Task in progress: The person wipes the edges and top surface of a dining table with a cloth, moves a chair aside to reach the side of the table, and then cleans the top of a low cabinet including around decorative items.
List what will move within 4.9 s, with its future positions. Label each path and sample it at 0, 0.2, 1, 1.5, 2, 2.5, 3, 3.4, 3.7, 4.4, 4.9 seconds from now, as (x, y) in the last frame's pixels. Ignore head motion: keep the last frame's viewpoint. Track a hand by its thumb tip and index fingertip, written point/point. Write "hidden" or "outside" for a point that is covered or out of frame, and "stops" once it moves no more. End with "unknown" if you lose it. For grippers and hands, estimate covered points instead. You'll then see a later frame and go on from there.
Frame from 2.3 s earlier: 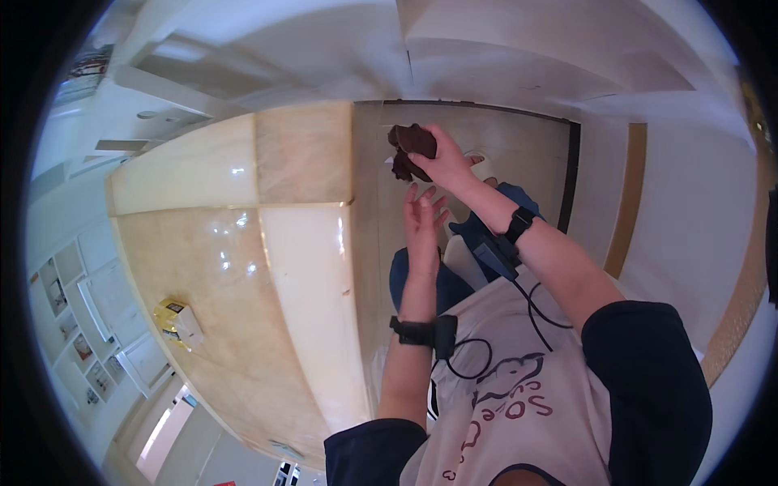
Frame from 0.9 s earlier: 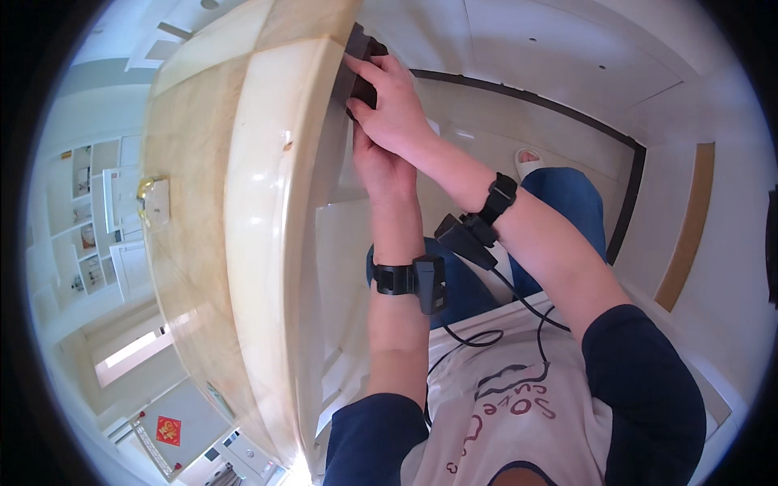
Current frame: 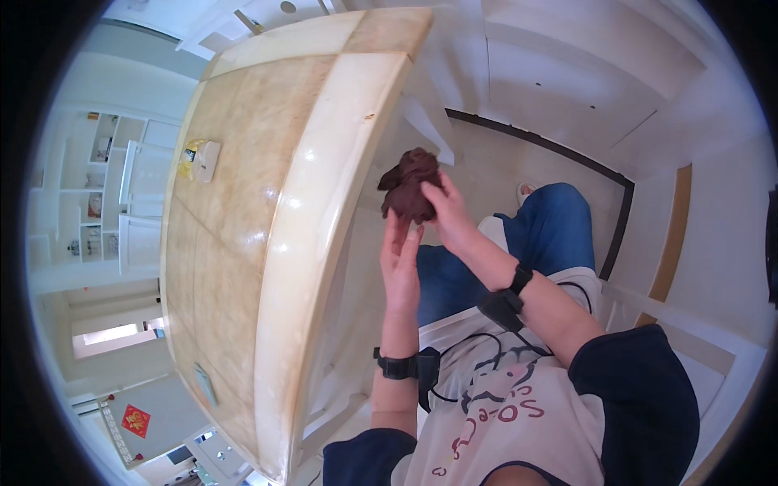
dark brown cloth: (411, 185) (416, 184) (401, 156) (442, 60) (440, 92) outside (414, 17) (472, 34) outside (362, 24) outside
left hand: (411, 230)/(393, 204) (417, 226)/(397, 201) (412, 203)/(388, 180) (440, 183)/(414, 144) (410, 81)/(378, 61) (413, 84)/(382, 62) (431, 112)/(390, 70) (420, 100)/(391, 79) (368, 33)/(369, 43) (325, 23)/(330, 31) outside
right hand: (422, 184)/(418, 169) (433, 178)/(423, 163) (397, 148)/(406, 134) (430, 37)/(444, 35) (430, 69)/(437, 64) outside (416, 25)/(416, 11) (459, 28)/(465, 26) outside (352, 21)/(367, 14) outside

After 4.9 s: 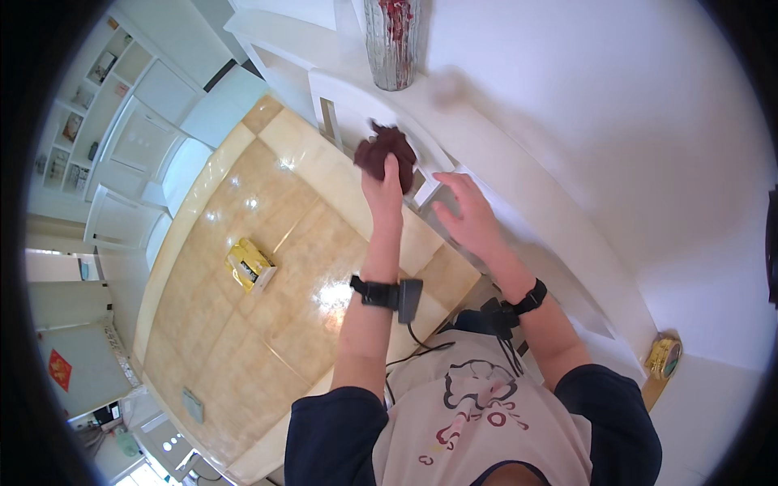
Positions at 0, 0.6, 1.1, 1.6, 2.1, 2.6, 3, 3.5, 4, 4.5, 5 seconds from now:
dark brown cloth: (385, 156) (454, 165) (435, 117) (481, 150) (465, 163) (474, 170) (465, 161) (452, 139) (539, 230) (470, 162) (486, 172)
small round pale pink ornament: (447, 89) (447, 89) (479, 110) (491, 104) (435, 102) (443, 104) (417, 89) stops
left hand: (389, 156)/(380, 147) (451, 185)/(457, 153) (433, 125)/(428, 94) (496, 171)/(495, 149) (499, 183)/(503, 159) (450, 124)/(442, 87) (420, 107)/(416, 70) (430, 145)/(427, 113) (452, 170)/(442, 145) (458, 161)/(441, 137) (455, 156)/(437, 137)
right hand: (436, 206)/(435, 176) (451, 109)/(456, 84) (474, 119)/(481, 94) (485, 113)/(490, 87) (437, 109)/(441, 80) (470, 128)/(475, 112) (456, 166)/(461, 141) (452, 136)/(453, 123) (534, 242)/(551, 214) (460, 172)/(465, 143) (488, 170)/(489, 150)

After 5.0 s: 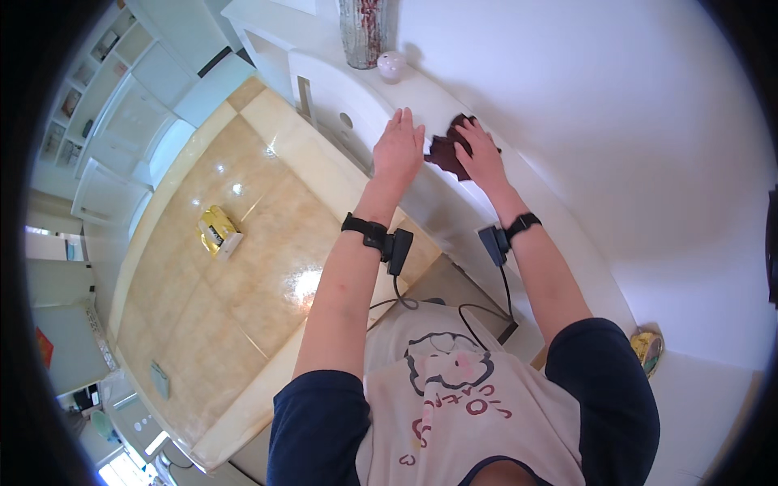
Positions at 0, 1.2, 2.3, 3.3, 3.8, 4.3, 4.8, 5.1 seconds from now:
dark brown cloth: (455, 148) (441, 136) (442, 152) (474, 194) (462, 188) (444, 169) (460, 160) (478, 179)
left hand: (420, 127)/(405, 110) (422, 130)/(409, 111) (427, 156)/(438, 150) (480, 199)/(470, 176) (465, 190)/(460, 173) (447, 178)/(436, 153) (460, 169)/(465, 147) (470, 173)/(480, 152)
right hand: (457, 146)/(458, 128) (431, 152)/(436, 123) (440, 154)/(443, 138) (473, 165)/(473, 146) (490, 173)/(483, 157) (503, 184)/(502, 165) (508, 179)/(505, 164) (509, 180)/(507, 164)

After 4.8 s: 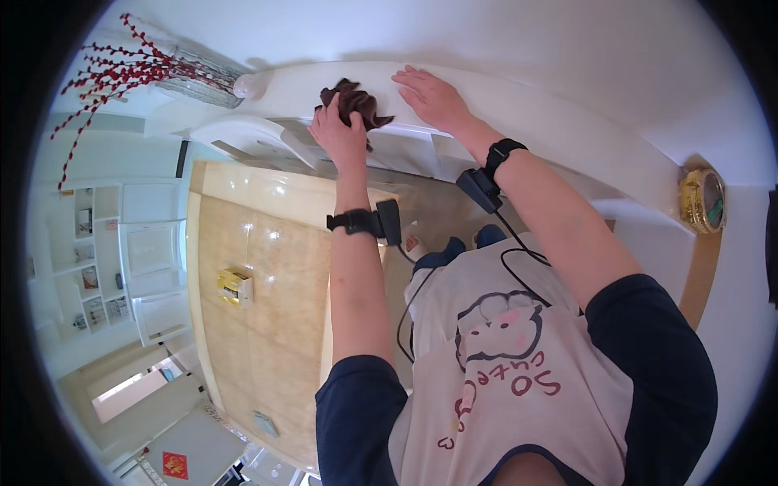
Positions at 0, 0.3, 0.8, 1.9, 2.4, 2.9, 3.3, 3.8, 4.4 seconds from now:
dark brown cloth: (355, 107) (385, 110) (342, 99) (467, 109) (537, 116) (646, 175) (561, 154) (622, 201) (555, 172)
left hand: (361, 114)/(349, 94) (374, 110)/(366, 87) (363, 95)/(345, 82) (453, 78)/(445, 70) (490, 86)/(486, 83) (479, 86)/(479, 90) (512, 115)/(517, 121) (585, 179)/(587, 186) (535, 156)/(540, 157)
right hand: (403, 90)/(396, 78) (403, 90)/(396, 77) (400, 86)/(394, 70) (473, 104)/(471, 78) (529, 142)/(537, 114) (635, 173)/(654, 167) (543, 163)/(565, 153) (635, 202)/(636, 202) (554, 166)/(573, 172)

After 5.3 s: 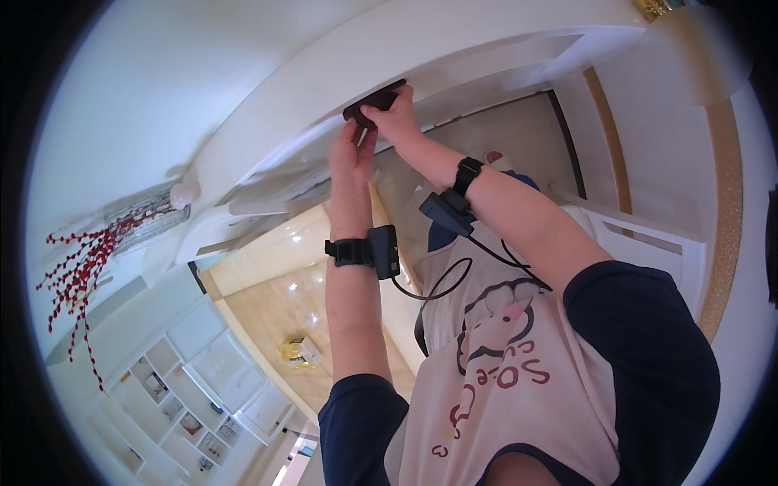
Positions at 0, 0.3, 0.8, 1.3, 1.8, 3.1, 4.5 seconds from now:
dark brown cloth: (371, 104) (422, 84) (525, 57) (417, 95) (444, 69) (512, 44) (355, 106)
left hand: (349, 120)/(353, 115) (398, 94)/(402, 87) (476, 81)/(475, 79) (409, 124)/(409, 120) (425, 104)/(416, 98) (446, 104)/(433, 90) (366, 149)/(346, 134)
right hand: (362, 108)/(388, 89) (413, 84)/(443, 70) (514, 53)/(536, 46) (408, 108)/(400, 88) (450, 82)/(450, 59) (505, 42)/(533, 32) (360, 137)/(342, 134)

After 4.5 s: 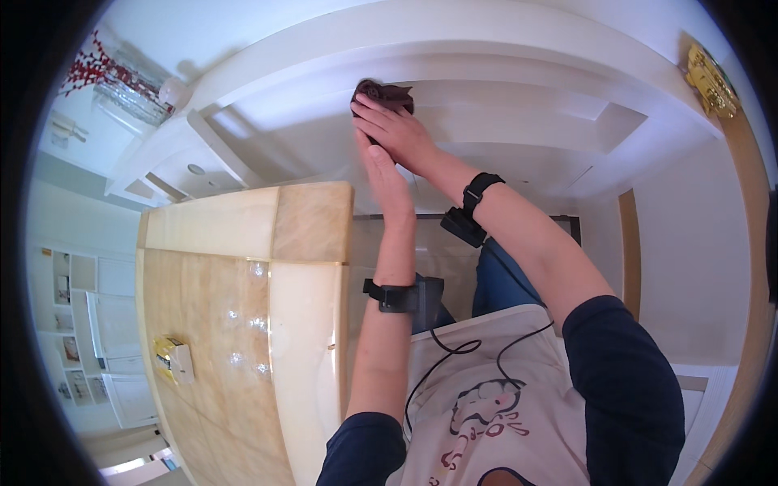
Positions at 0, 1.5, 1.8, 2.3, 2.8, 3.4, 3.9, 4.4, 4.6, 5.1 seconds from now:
dark brown cloth: (384, 101) (568, 144) (625, 151) (575, 167) (481, 157) (420, 149) (527, 121) (529, 126) (564, 129) (453, 102)
left hand: (370, 146)/(358, 129) (527, 171)/(504, 142) (519, 179)/(502, 146) (520, 180)/(506, 147) (469, 183)/(456, 167) (419, 164)/(415, 151) (464, 163)/(443, 137) (456, 173)/(443, 139) stops
right hand: (370, 141)/(353, 125) (579, 159)/(583, 139) (625, 153)/(638, 140) (581, 165)/(597, 163) (487, 157)/(506, 152) (433, 151)/(443, 133) (502, 136)/(523, 112) (536, 131)/(548, 113) (565, 129)/(582, 116) (463, 107)/(476, 79)

